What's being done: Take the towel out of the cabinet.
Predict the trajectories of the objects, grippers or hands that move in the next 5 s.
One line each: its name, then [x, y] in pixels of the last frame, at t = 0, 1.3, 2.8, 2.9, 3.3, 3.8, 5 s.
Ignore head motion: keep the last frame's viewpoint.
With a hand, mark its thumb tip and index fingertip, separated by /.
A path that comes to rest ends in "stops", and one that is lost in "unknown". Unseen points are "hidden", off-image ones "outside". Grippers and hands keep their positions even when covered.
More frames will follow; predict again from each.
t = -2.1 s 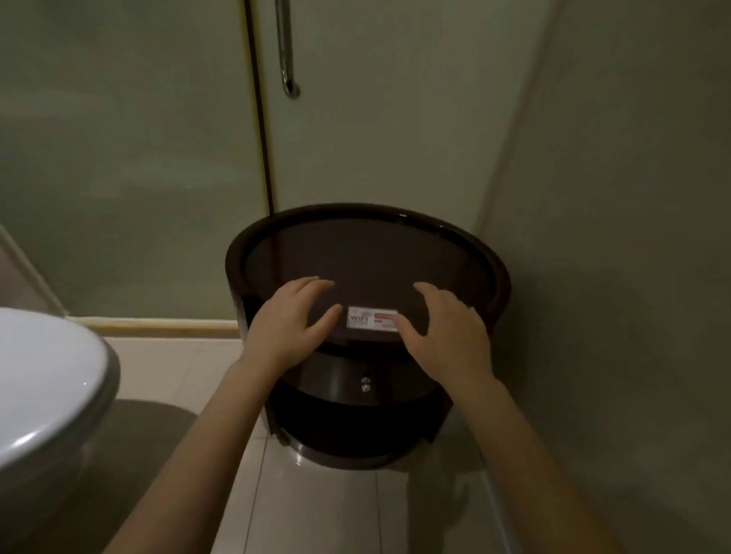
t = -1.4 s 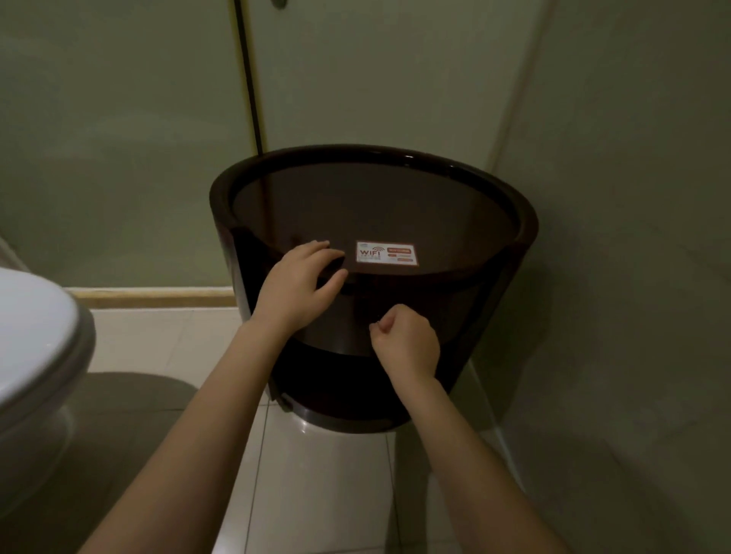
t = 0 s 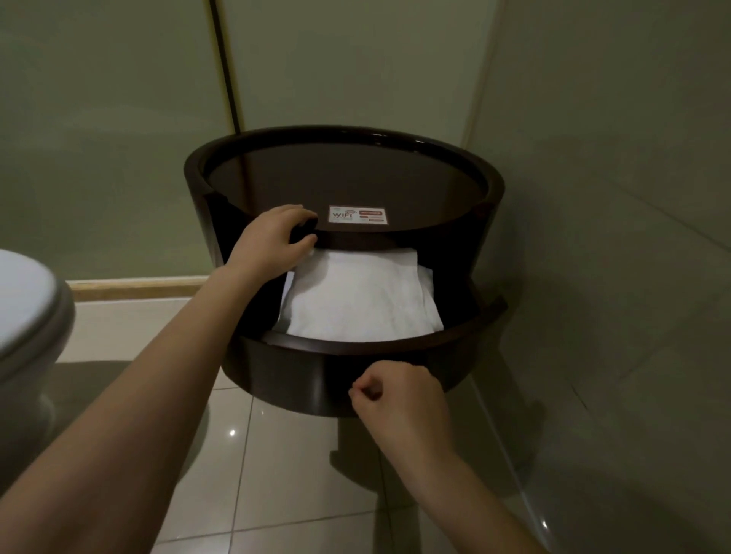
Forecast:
dark wooden drawer: [354, 358] [361, 328] [361, 328] [361, 328] [361, 328] [361, 328] [348, 347]
white hand towel: [358, 297] [361, 304] [391, 156] [385, 120] [364, 131] [361, 157] [360, 157]
white hand towel: [431, 299] [434, 309] hidden hidden [435, 107] [423, 142] [364, 205]
left hand: [312, 233]/[315, 211] [340, 280]/[326, 296] [319, 122]/[321, 158] [329, 103]/[320, 128] [324, 111]/[318, 129] [325, 135]/[316, 156] [294, 220]/[280, 205]
right hand: [352, 381]/[351, 388] [387, 303]/[399, 310] unknown

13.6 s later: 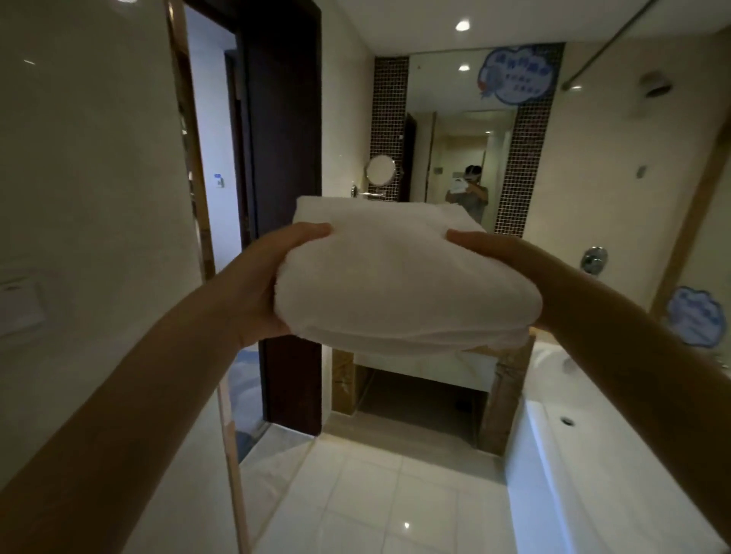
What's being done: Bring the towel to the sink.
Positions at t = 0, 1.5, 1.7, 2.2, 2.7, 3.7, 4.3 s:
white hand towel: [400, 268] [415, 296] [426, 286] [454, 262] [449, 254] [447, 234] [459, 224]
white hand towel: [405, 345] [407, 346] [420, 332] [451, 299] [446, 282] [445, 253] [457, 241]
left hand: [324, 234]/[344, 237] [371, 268]/[380, 272] [387, 261]/[394, 266] [426, 243]/[431, 251] [427, 238]/[430, 245] [431, 222]/[435, 228] [445, 212]/[446, 219]
right hand: [453, 238]/[429, 254] [450, 279]/[456, 284] [458, 270]/[464, 278] [480, 251]/[481, 262] [469, 246]/[468, 255] [463, 228]/[461, 235] [473, 217]/[469, 225]

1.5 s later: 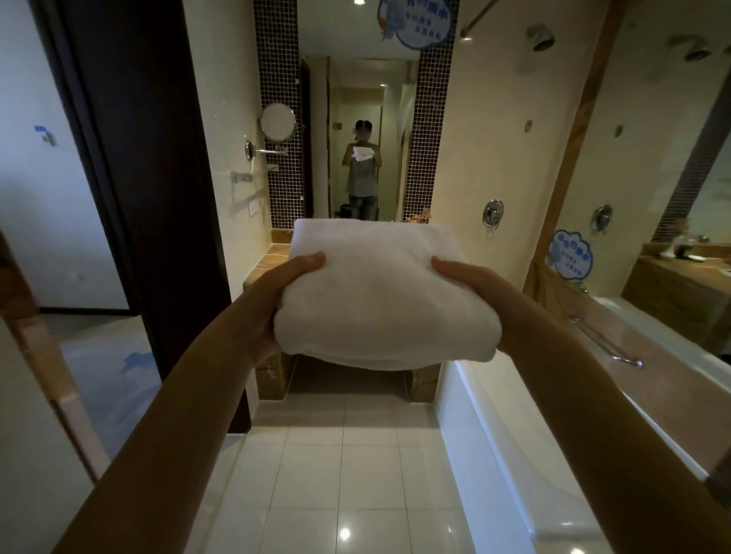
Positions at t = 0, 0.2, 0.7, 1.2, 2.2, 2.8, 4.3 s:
white hand towel: [383, 289] [388, 271] [406, 232] [389, 221] [373, 195] [381, 182] [383, 174]
white hand towel: [383, 362] [389, 334] [408, 278] [389, 255] [373, 218] [381, 202] [382, 190]
left hand: [319, 258]/[326, 259] [337, 243]/[341, 247] [373, 210]/[376, 219] [363, 202]/[365, 210] [354, 181]/[358, 189] [366, 170]/[366, 177] [370, 164]/[374, 170]
right hand: [435, 263]/[425, 263] [433, 247]/[426, 252] [438, 216]/[431, 227] [412, 209]/[407, 219] [390, 187]/[386, 195] [396, 174]/[391, 183] [395, 168]/[391, 174]

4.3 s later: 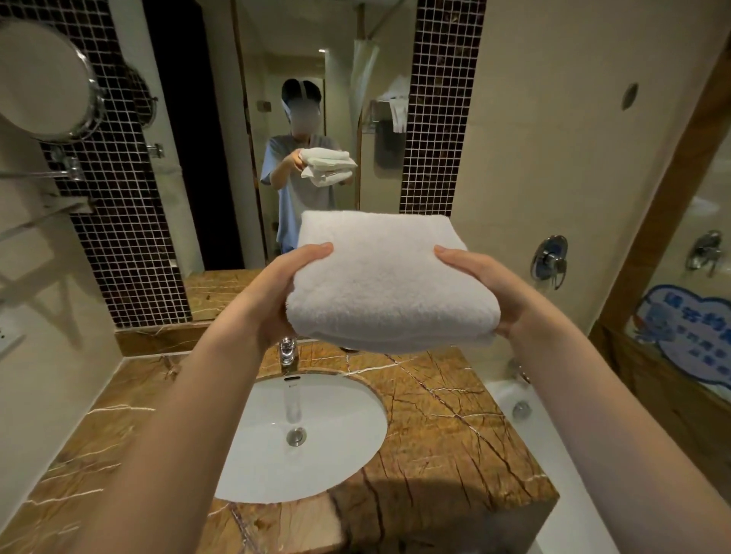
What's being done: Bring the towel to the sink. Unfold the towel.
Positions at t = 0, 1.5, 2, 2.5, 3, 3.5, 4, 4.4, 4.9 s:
white hand towel: [388, 276] [432, 221] [441, 227] [434, 275] [425, 329] [422, 356] [422, 363] [424, 361] [427, 348]
white hand towel: [388, 345] hidden hidden [473, 255] [459, 308] [454, 336] [454, 345] [424, 367] [424, 367]
left hand: [335, 249]/[347, 258] [401, 202]/[407, 210] [417, 214]/[418, 220] [410, 264]/[409, 272] [404, 325]/[401, 322] [402, 354]/[398, 354] [405, 358]/[395, 354] [426, 340]/[423, 323] [429, 327]/[426, 319]
right hand: [435, 256]/[412, 264] [461, 211]/[450, 215] [466, 219]/[457, 224] [459, 267]/[451, 271] [446, 325]/[444, 323] [440, 353]/[440, 347] [439, 363]/[443, 358] [440, 361]/[444, 354] [437, 343]/[445, 328]

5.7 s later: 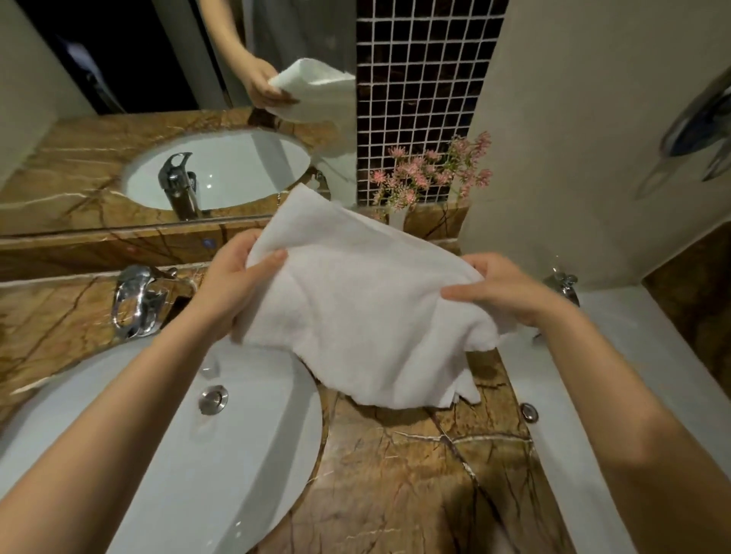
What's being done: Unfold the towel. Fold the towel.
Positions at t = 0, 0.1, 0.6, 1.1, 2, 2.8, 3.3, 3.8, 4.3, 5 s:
white hand towel: [368, 303] [365, 312] [315, 448] outside outside outside outside outside outside outside
left hand: [284, 248]/[284, 239] [268, 264]/[273, 250] [173, 436]/[182, 415] outside outside outside/[343, 525] outside outside outside outside
right hand: [438, 294]/[438, 283] [435, 284]/[433, 279] [380, 377]/[376, 368] [352, 526]/[361, 513] [375, 477]/[369, 473] [376, 539]/[372, 533] outside outside outside outside

